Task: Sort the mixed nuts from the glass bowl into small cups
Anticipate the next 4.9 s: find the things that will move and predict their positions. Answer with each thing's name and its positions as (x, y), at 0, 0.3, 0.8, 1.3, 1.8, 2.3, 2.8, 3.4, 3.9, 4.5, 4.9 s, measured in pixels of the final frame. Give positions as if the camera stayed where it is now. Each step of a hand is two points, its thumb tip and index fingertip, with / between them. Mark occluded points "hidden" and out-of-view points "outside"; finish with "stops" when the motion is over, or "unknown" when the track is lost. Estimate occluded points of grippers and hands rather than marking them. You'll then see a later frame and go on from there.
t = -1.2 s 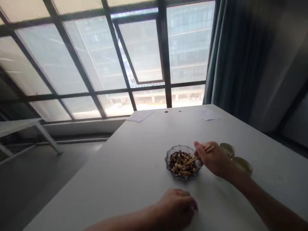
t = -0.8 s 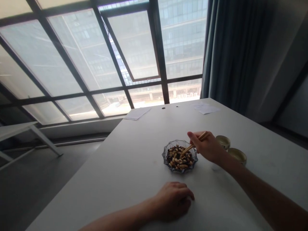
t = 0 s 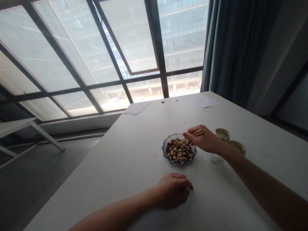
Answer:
pair of wooden chopsticks: (190, 137) (199, 137) (201, 135) (202, 136) (193, 139) (192, 139) (189, 140) (220, 125) (256, 121) (240, 116) (199, 133)
right hand: (181, 135)/(187, 143) (188, 137)/(197, 144) (190, 131)/(202, 141) (190, 130)/(200, 141) (183, 135)/(195, 144) (182, 136)/(192, 144) (179, 136)/(190, 146) (206, 116)/(210, 128) (236, 109)/(248, 120) (226, 105)/(230, 116) (190, 133)/(196, 141)

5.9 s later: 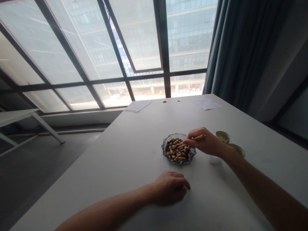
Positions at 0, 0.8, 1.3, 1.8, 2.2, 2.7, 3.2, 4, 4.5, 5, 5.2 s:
pair of wooden chopsticks: (192, 141) (192, 140) (191, 141) (226, 133) (258, 126) (220, 124) (185, 141) (183, 142) (182, 142) (192, 134) (214, 125)

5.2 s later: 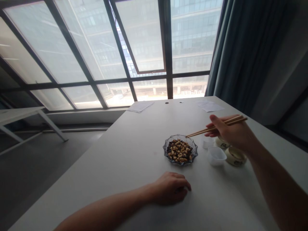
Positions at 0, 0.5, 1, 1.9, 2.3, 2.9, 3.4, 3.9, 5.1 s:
pair of wooden chopsticks: (217, 127) (270, 129) (254, 129) (253, 130) (233, 132) (205, 135) (200, 138) (208, 133) (201, 138)
small dark bean: (186, 137) (237, 149) hidden hidden hidden hidden hidden hidden hidden
right hand: (207, 116)/(207, 127) (251, 116)/(259, 128) (235, 118)/(247, 129) (233, 119)/(247, 130) unknown

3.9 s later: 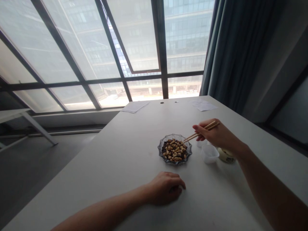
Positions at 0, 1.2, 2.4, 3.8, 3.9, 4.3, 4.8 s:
pair of wooden chopsticks: (201, 132) (194, 137) hidden (194, 139) (194, 139) (197, 136) hidden
right hand: (191, 128)/(196, 136) (185, 133)/(194, 141) unknown

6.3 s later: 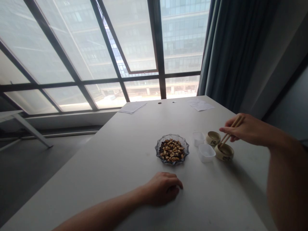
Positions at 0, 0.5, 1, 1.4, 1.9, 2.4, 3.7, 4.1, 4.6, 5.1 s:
pair of wooden chopsticks: (231, 132) (231, 132) (232, 130) (208, 126) (179, 138) (177, 142) (263, 123) (244, 125) (192, 130) (184, 136)
right hand: (216, 132)/(224, 138) (214, 131)/(222, 137) (217, 125)/(225, 131) (198, 122)/(202, 131) (172, 136)/(176, 143) (169, 141)/(175, 148) (246, 116)/(251, 120) (229, 119)/(231, 123) (184, 128)/(186, 134) (178, 130)/(180, 138)

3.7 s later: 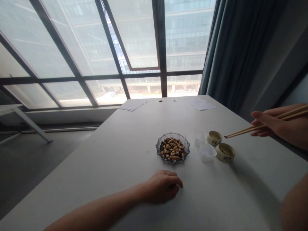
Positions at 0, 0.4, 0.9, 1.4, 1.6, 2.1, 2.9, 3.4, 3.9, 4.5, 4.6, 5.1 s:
pair of wooden chopsticks: (267, 124) (247, 126) (194, 129) (185, 135) (185, 134) (213, 120) (246, 129) (242, 129) (213, 126) (192, 136) (192, 137) (213, 128)
right hand: (249, 116)/(255, 120) (232, 119)/(234, 123) (186, 127)/(188, 133) (179, 129)/(181, 137) (179, 128)/(181, 137) (206, 109)/(205, 118) (227, 120)/(234, 128) (224, 124)/(231, 129) (201, 121)/(204, 129) (182, 135)/(190, 142) (182, 136)/(191, 143) (201, 125)/(206, 134)

